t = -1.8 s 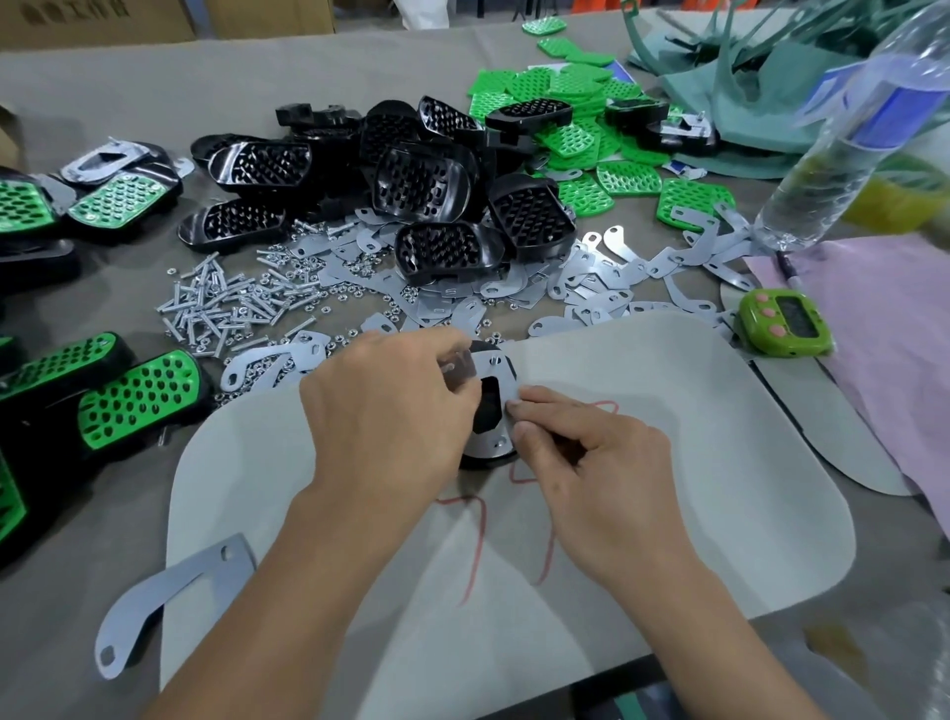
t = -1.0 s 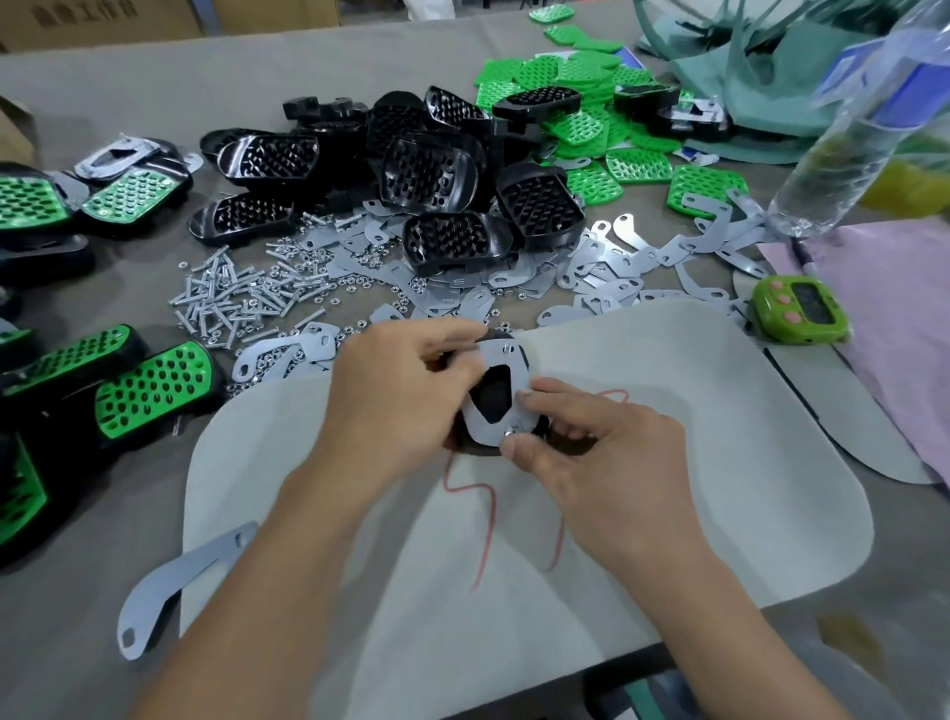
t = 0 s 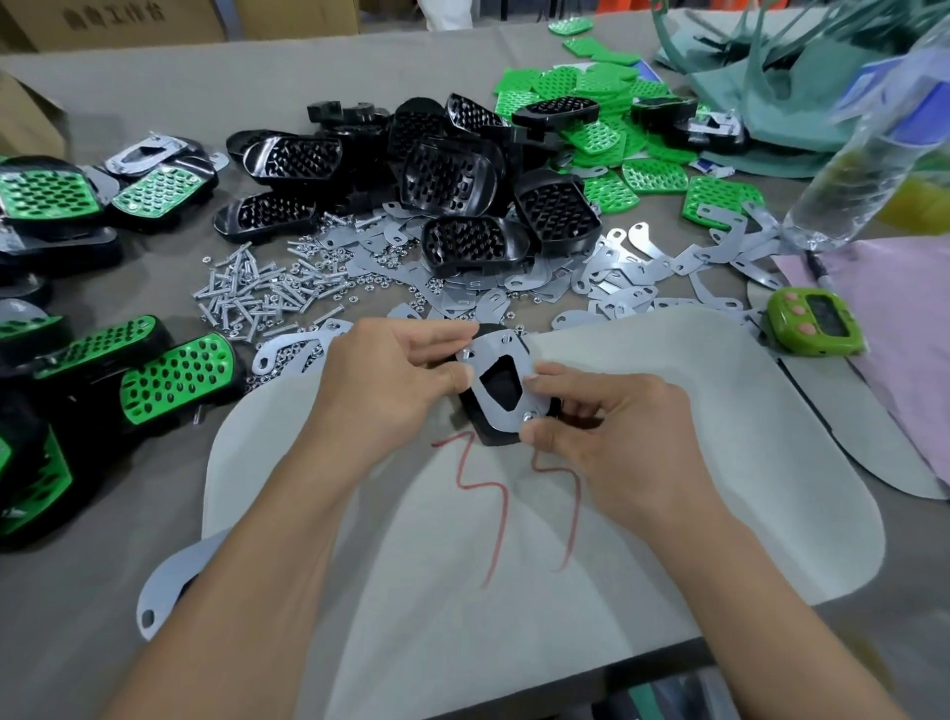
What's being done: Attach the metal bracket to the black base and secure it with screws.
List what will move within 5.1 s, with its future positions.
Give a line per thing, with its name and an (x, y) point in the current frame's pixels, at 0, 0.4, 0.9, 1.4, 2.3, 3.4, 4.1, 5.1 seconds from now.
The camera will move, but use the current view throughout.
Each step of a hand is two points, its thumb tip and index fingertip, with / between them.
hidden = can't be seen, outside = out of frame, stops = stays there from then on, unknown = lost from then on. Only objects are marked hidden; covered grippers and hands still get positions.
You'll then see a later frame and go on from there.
right hand: (524, 438)/(528, 397) (543, 300)/(526, 305) (510, 303)/(526, 297) (512, 316)/(507, 322) (499, 319)/(523, 331) (537, 335)/(514, 340) (506, 384)/(503, 375) (520, 327)/(516, 327)

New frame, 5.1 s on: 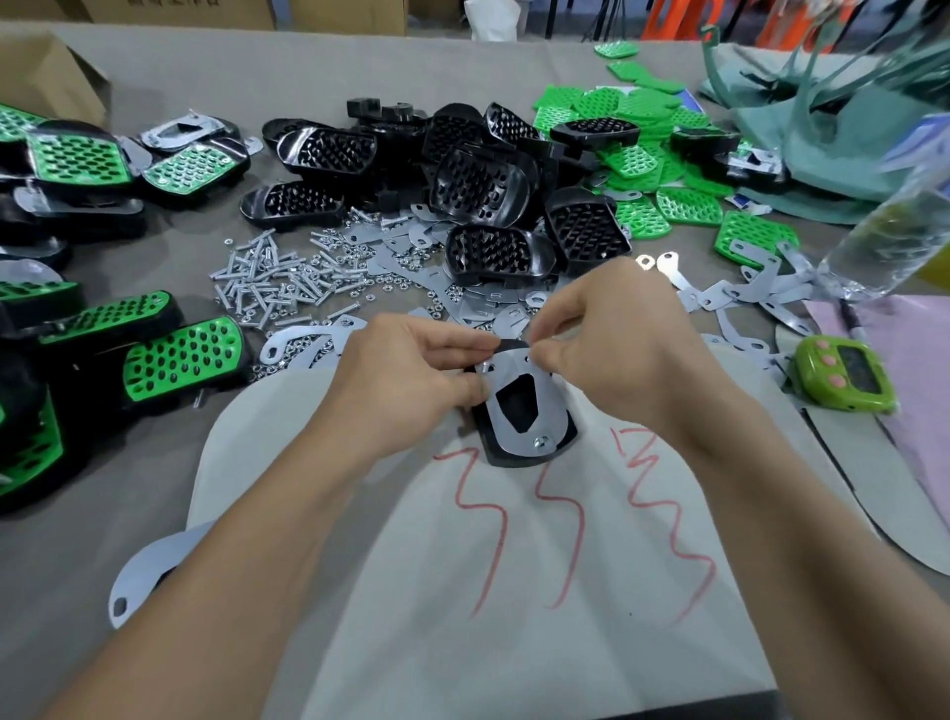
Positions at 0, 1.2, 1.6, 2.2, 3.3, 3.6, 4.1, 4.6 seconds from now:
left hand: (493, 390)/(500, 341) (493, 391)/(505, 339) (491, 390)/(500, 343) (490, 391)/(504, 335) (483, 389)/(499, 347) (486, 392)/(503, 339) (492, 391)/(508, 339) (542, 358)/(518, 347)
right hand: (537, 346)/(534, 345) (545, 346)/(517, 343) (521, 347)/(532, 348) (541, 356)/(523, 359) (536, 347)/(546, 353) (585, 291)/(573, 294) (553, 340)/(528, 344) (551, 337)/(547, 334)

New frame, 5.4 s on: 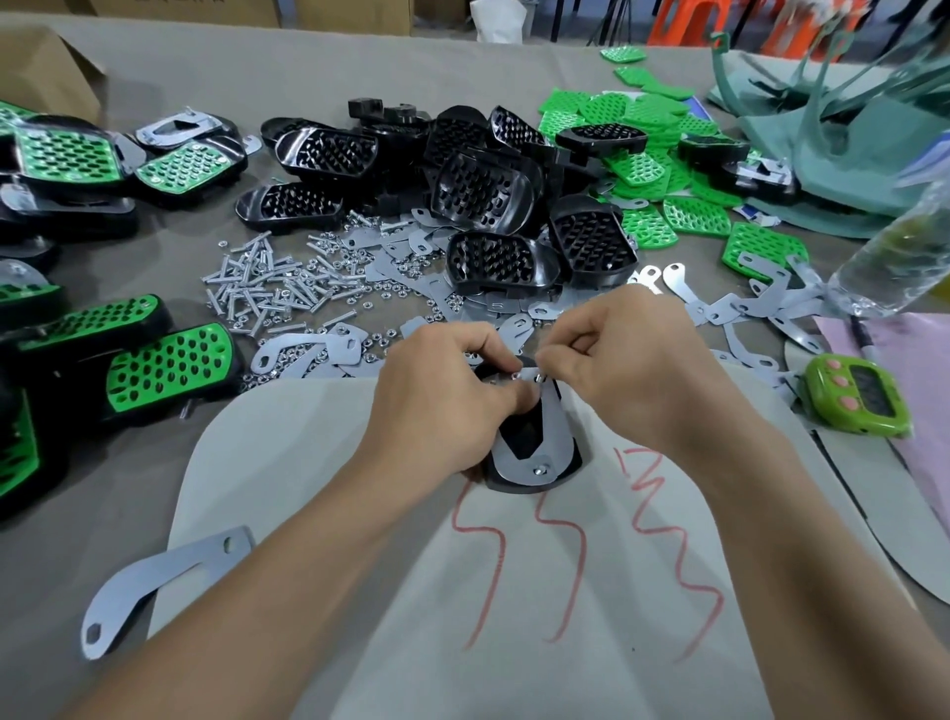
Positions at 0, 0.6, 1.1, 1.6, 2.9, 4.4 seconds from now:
left hand: (540, 389)/(512, 380) (535, 398)/(497, 368) (543, 398)/(503, 379) (538, 399)/(502, 380) (539, 393)/(502, 382) (541, 406)/(517, 389)
right hand: (544, 355)/(542, 367) (533, 372)/(515, 376) (551, 368)/(537, 370) (533, 367)/(583, 367) (571, 398)/(533, 387) (559, 370)/(560, 385)

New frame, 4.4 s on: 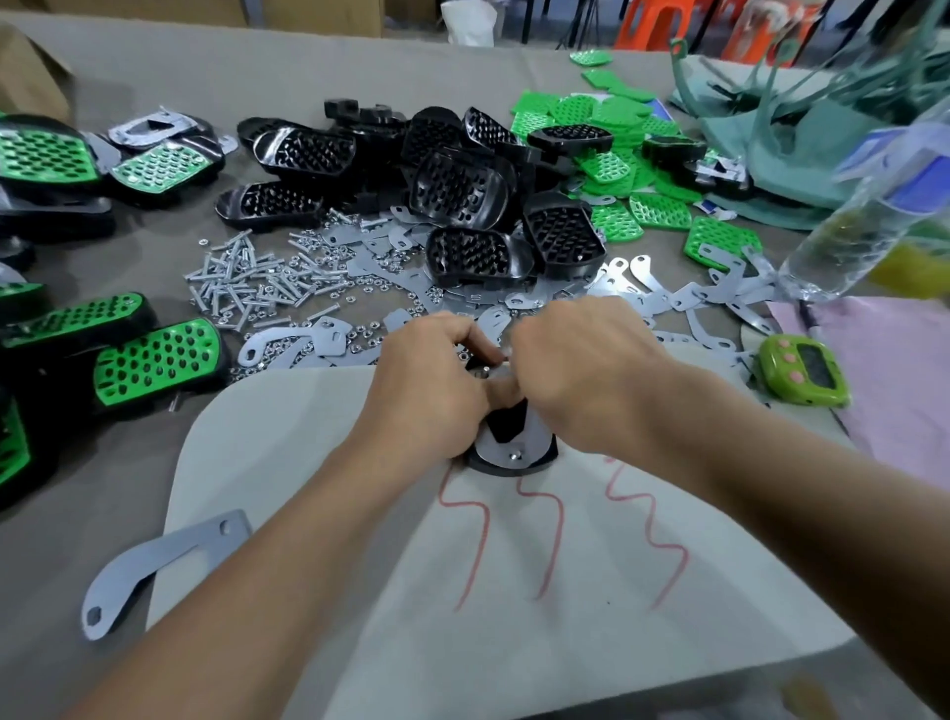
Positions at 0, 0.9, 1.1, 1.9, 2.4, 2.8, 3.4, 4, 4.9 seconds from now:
right hand: (535, 353)/(536, 366) (548, 362)/(536, 362) (537, 344)/(570, 364) (566, 400)/(538, 391) (544, 431)/(524, 361) (559, 411)/(533, 366) (555, 355)/(518, 367) (546, 385)/(520, 375) (552, 366)/(533, 373)

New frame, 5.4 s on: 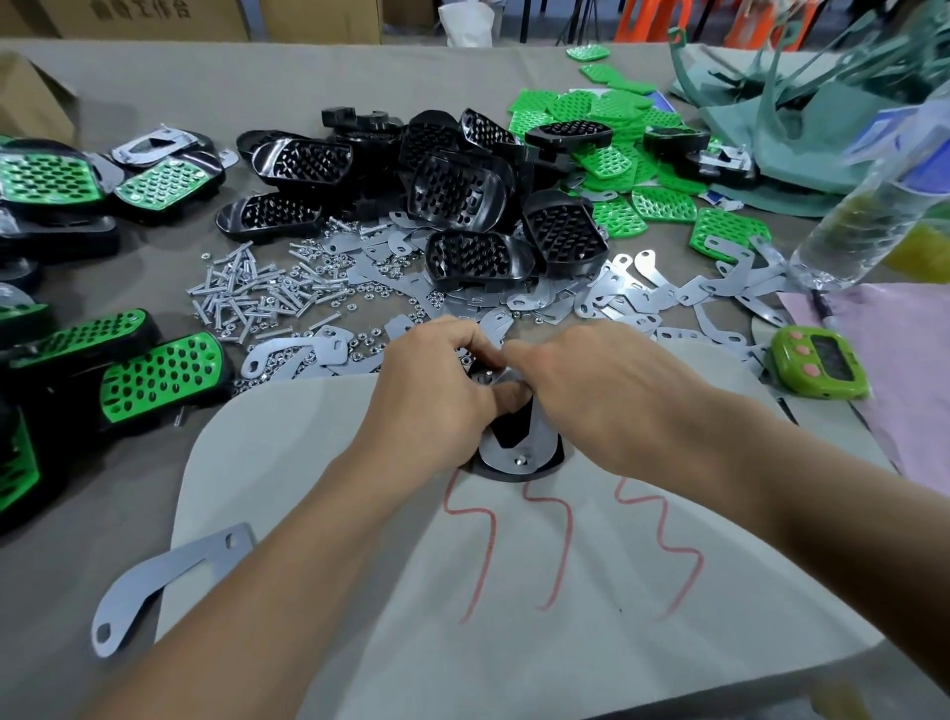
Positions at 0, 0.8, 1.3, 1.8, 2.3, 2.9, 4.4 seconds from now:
small steel nut: hidden hidden hidden hidden (498, 356) (484, 376) (482, 376)
left hand: (530, 392)/(501, 374) (528, 390)/(498, 374) (531, 385)/(498, 372) (469, 395)/(500, 371) (486, 392)/(497, 370) (492, 394)/(502, 365) (494, 393)/(497, 368)
right hand: (556, 374)/(527, 370) (534, 356)/(548, 373) (554, 315)/(551, 321) (561, 341)/(546, 343) (506, 343)/(510, 356) (494, 374)/(491, 376) (495, 371)/(495, 375)

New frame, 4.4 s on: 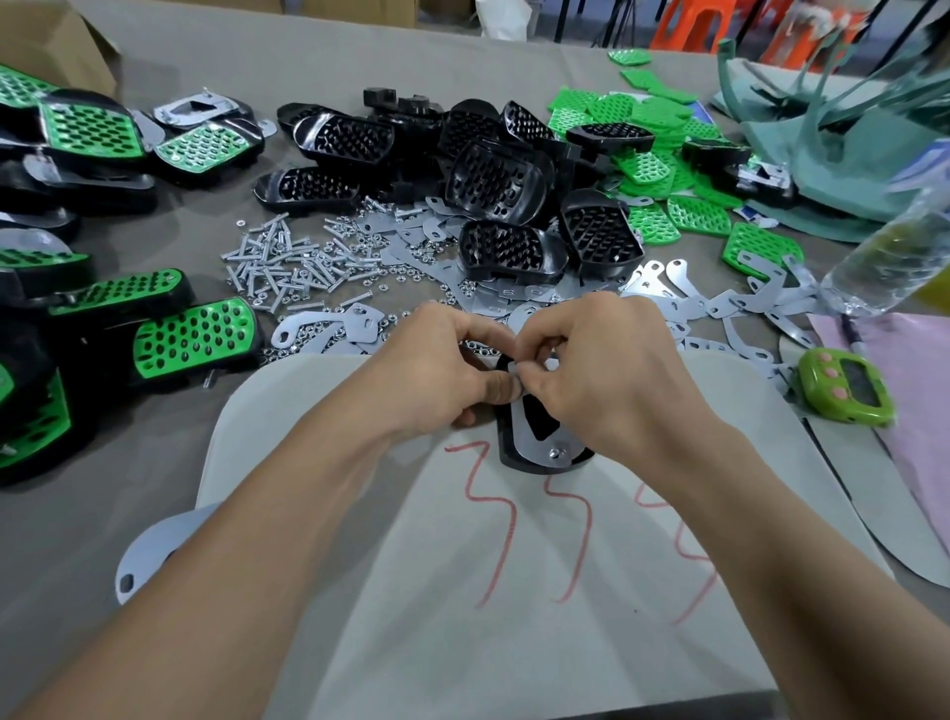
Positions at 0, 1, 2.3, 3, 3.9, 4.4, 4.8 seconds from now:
silver metal bracket with cutout: (543, 413) (545, 412) (547, 412) (547, 411) (546, 413) (530, 437) (533, 445)
left hand: (520, 386)/(526, 361) (518, 388)/(527, 360) (522, 389)/(532, 355) (519, 391)/(528, 358) (524, 389)/(532, 356) (504, 400)/(520, 384) (510, 416)/(529, 361)
right hand: (526, 364)/(525, 368) (524, 366)/(511, 365) (574, 364)/(541, 375) (579, 377)/(548, 396) (546, 369)/(520, 361) (542, 364)/(519, 359) (520, 367)/(531, 370)

